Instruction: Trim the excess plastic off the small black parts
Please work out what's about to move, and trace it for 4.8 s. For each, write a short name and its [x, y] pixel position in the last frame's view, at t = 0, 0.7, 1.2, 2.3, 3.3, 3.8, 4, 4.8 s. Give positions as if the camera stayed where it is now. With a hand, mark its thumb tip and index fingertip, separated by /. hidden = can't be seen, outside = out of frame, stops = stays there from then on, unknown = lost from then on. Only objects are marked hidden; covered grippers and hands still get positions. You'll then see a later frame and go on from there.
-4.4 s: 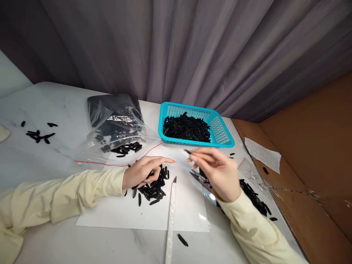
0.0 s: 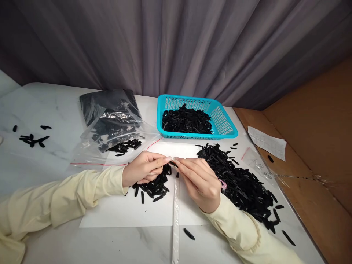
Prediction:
small black plastic part: [173, 164] [160, 162] [169, 164] [169, 173] [173, 168] [173, 166] [173, 166] hidden
left hand: [171, 158]/[166, 169] [164, 148]/[172, 149] [168, 155]/[176, 157] [177, 177]/[180, 159] [169, 167]/[177, 161] [166, 166]/[178, 156] [167, 167]/[179, 157] [161, 146]/[176, 155]
right hand: [182, 170]/[174, 165] [166, 158]/[163, 157] [173, 161]/[175, 173] [170, 172]/[166, 173] [175, 167]/[172, 172] [178, 165]/[172, 167] [178, 167]/[172, 167] [195, 131]/[191, 128]

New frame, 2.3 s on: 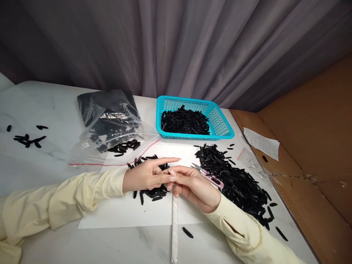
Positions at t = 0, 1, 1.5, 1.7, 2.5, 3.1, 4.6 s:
small black plastic part: [168, 173] [172, 168] [172, 166] [172, 165] hidden hidden hidden
handful of black plastic parts: hidden hidden hidden hidden [148, 169] [148, 167] [157, 167]
left hand: [176, 176]/[178, 159] [168, 167]/[176, 161] [166, 166]/[177, 156] [166, 167]/[178, 157] [160, 147]/[175, 155] [157, 141]/[165, 162] [170, 168]/[175, 156]
right hand: [170, 172]/[165, 172] [174, 167]/[171, 172] [177, 165]/[171, 167] [177, 166]/[171, 167] [193, 132]/[190, 129] [153, 166]/[146, 163] [173, 170]/[175, 170]

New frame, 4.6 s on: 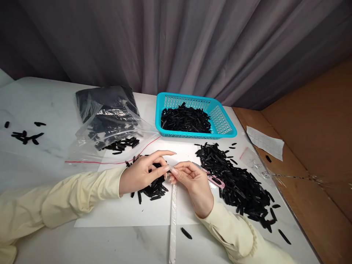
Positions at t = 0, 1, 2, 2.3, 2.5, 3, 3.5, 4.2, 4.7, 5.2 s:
handful of black plastic parts: [156, 166] [155, 163] hidden hidden hidden hidden hidden hidden [147, 170] [145, 174]
left hand: [169, 167]/[175, 155] [167, 162]/[173, 152] [167, 163]/[174, 155] [168, 164]/[175, 155] [168, 163]/[174, 155] [167, 163]/[174, 154] [167, 165]/[174, 153] [164, 166]/[174, 154] [159, 150]/[173, 152] [161, 146]/[158, 166]
right hand: [172, 169]/[174, 169] [174, 166]/[168, 177] [173, 167]/[168, 178] [172, 167]/[168, 179] [173, 167]/[168, 178] [172, 170]/[168, 178] [172, 170]/[169, 177] [171, 172]/[170, 172] [197, 134]/[196, 128] [150, 170]/[144, 177]

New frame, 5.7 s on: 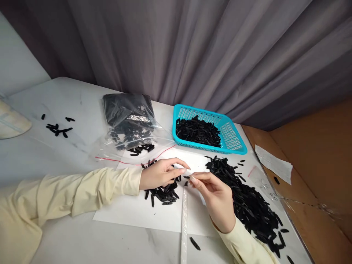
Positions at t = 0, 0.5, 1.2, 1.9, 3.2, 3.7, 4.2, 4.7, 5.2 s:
small black plastic part: [187, 177] [188, 177] [185, 177] [185, 177] [195, 178] [186, 175] [185, 178] [184, 176] hidden
left hand: [188, 169]/[188, 172] [187, 175]/[191, 169] [186, 172]/[190, 170] [186, 171]/[190, 166] [183, 166]/[185, 163] [184, 173]/[187, 167] [184, 173]/[189, 166] [183, 168]/[189, 166] [176, 153]/[184, 156]
right hand: [192, 178]/[191, 180] [192, 180]/[192, 176] [192, 177]/[191, 176] [191, 181]/[193, 171] [192, 173]/[197, 178] [190, 181]/[186, 173] [188, 181]/[184, 180] [189, 177]/[183, 180] [213, 144]/[210, 131]

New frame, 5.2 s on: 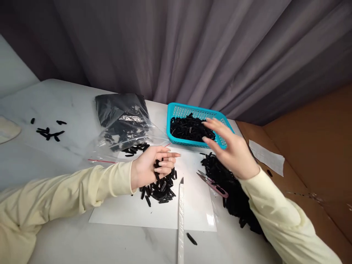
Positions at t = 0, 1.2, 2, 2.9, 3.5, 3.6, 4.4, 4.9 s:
small black plastic part: hidden hidden hidden hidden hidden hidden [182, 167] [177, 177]
handful of black plastic parts: [157, 166] [161, 172] [164, 176] [162, 169] [154, 172] [154, 172] [168, 174] [157, 174]
pink-handled thread snips: [213, 185] [213, 185] [213, 185] [217, 193] [214, 189] [213, 189] [218, 189] [220, 190]
left hand: [170, 151]/[178, 154] [170, 161]/[171, 166] [173, 180]/[170, 155] [175, 170]/[168, 174] [169, 158]/[166, 168] [169, 154]/[164, 168] [187, 168]/[182, 172] [179, 170]/[175, 177]
right hand: [205, 140]/[202, 128] [175, 172]/[168, 160] [213, 200]/[208, 192] [213, 192]/[207, 188] [214, 193]/[207, 189] [214, 193]/[207, 189] [183, 171]/[182, 169] [183, 178]/[180, 176]

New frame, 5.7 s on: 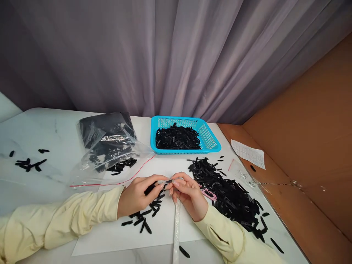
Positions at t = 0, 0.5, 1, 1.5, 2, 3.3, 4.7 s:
left hand: [162, 186]/[168, 182] [162, 186]/[167, 185] [161, 183]/[168, 178] [160, 184]/[165, 181] [159, 183]/[165, 179] [160, 185]/[168, 178] [160, 183]/[169, 174]
right hand: [174, 182]/[173, 180] [173, 181]/[172, 179] [171, 184]/[168, 176] [171, 185]/[171, 178] [172, 184]/[171, 178] [169, 186]/[170, 181] [172, 182]/[175, 175]

